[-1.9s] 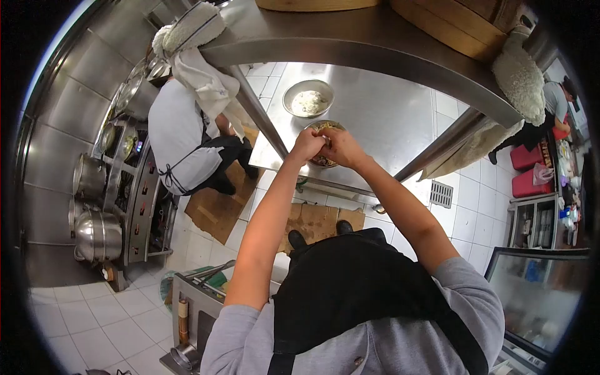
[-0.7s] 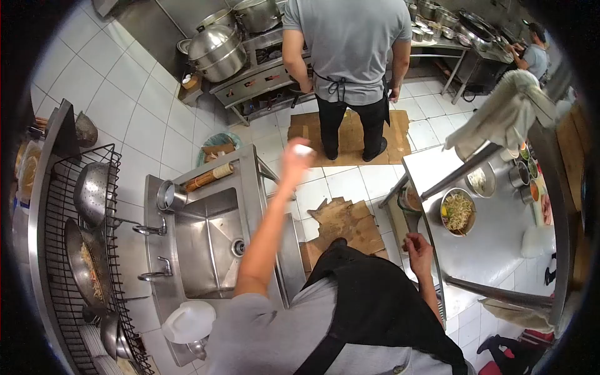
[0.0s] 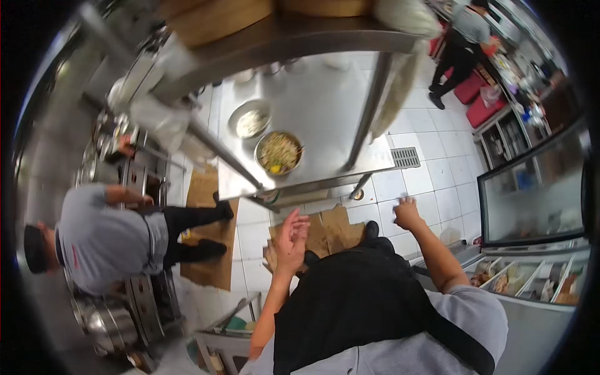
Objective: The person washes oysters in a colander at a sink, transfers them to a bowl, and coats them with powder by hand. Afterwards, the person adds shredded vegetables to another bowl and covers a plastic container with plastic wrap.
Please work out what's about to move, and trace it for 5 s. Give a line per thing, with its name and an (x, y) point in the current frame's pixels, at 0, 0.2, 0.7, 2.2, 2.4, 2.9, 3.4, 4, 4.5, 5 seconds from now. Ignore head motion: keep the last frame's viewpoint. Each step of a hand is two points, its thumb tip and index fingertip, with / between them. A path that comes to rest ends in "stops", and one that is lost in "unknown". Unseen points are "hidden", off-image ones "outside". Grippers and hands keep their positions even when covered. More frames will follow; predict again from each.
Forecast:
stack of clear plastic containers in plastic wrap: (337, 61) (337, 61) (337, 61) (341, 47) (342, 46) (347, 47) (346, 54) stops
knotted white towel: (398, 86) (398, 86) (383, 59) (409, 45) (409, 45) hidden hidden hidden hidden hidden
left hand: (304, 228)/(294, 210) (383, 176)/(366, 145) (422, 94)/(420, 85) (346, 21)/(340, 20) (348, 21)/(343, 22) (349, 20)/(345, 19) stops
right hand: (384, 210)/(386, 206) (403, 192)/(405, 192) (430, 87)/(428, 74) (405, 57)/(402, 57) (375, 27)/(368, 27) (354, 20)/(349, 18) (352, 26)/(348, 23) (346, 23)/(343, 20) (353, 24)/(353, 22) (359, 24)/(356, 22)

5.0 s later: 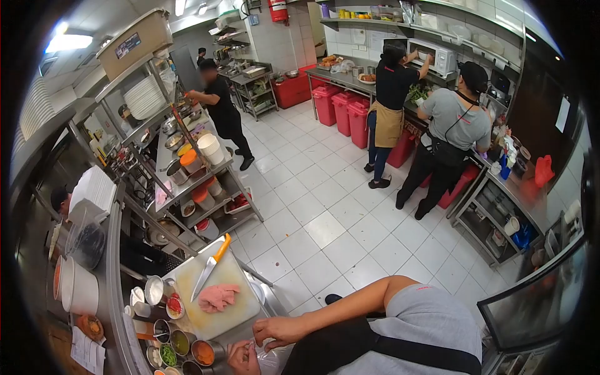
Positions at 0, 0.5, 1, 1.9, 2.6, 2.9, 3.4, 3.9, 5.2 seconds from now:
stack of clear plastic containers in plastic wrap: (269, 359) (267, 362) (255, 359) (253, 372) (250, 360) (256, 352) (252, 352) (261, 369) outside
left hand: (253, 347)/(250, 348) (247, 343)/(245, 350) (246, 352)/(242, 354) outside (266, 373)/(246, 371) (261, 354)/(247, 352) (266, 352)/(264, 345) outside/(267, 371) outside
right hand: (270, 351)/(262, 344) (263, 354)/(255, 347) (250, 347)/(246, 345) (268, 367)/(262, 357) (262, 333)/(255, 328) (242, 341)/(240, 337) (224, 338)/(223, 333) (236, 323)/(232, 317) (283, 370)/(281, 367)

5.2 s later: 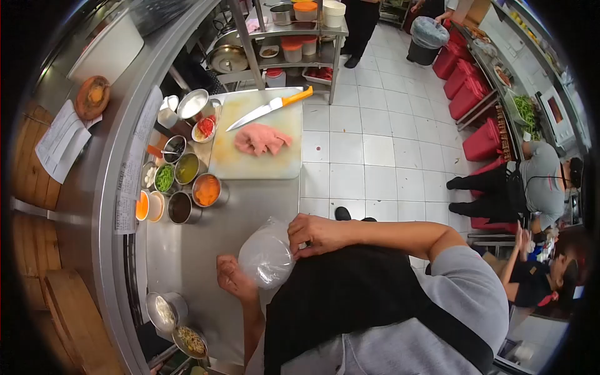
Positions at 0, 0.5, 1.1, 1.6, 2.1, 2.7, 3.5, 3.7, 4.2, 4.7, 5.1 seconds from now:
stack of clear plastic containers in plastic wrap: (267, 256) (257, 255) (232, 248) (241, 237) (240, 236) (244, 234) (264, 264) (270, 271) (268, 266) (265, 264) (273, 255)
left hand: (227, 260)/(236, 267) (269, 275)/(241, 262) (252, 269)/(242, 263) (264, 268)/(258, 263) (224, 262)/(229, 257) (248, 258)/(230, 251) (256, 259)/(248, 237) (263, 254)/(259, 237) (261, 235)/(257, 237) (256, 225)/(245, 241) (244, 220)/(236, 240)
right hand: (299, 259)/(299, 254) (282, 260)/(269, 239) (259, 249)/(241, 240) (277, 241)/(274, 238) (252, 208)/(253, 209) (265, 196)/(259, 195) (277, 217)/(276, 221) (285, 239)/(283, 231) (283, 230)/(283, 224) (285, 246)/(293, 237) (306, 197)/(319, 213)

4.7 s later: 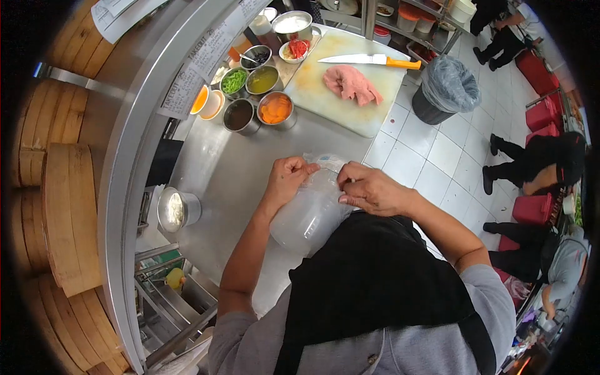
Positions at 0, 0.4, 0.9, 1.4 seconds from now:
stack of clear plastic containers in plastic wrap: (309, 211) (321, 205) (318, 202) (316, 200)
left hand: (317, 166)/(299, 177) (307, 155)/(290, 172) (300, 154)/(298, 166) (304, 163)/(316, 178)
right hand: (342, 204)/(353, 199) (384, 165)/(386, 186) (354, 179)/(360, 169) (344, 183)/(346, 177)

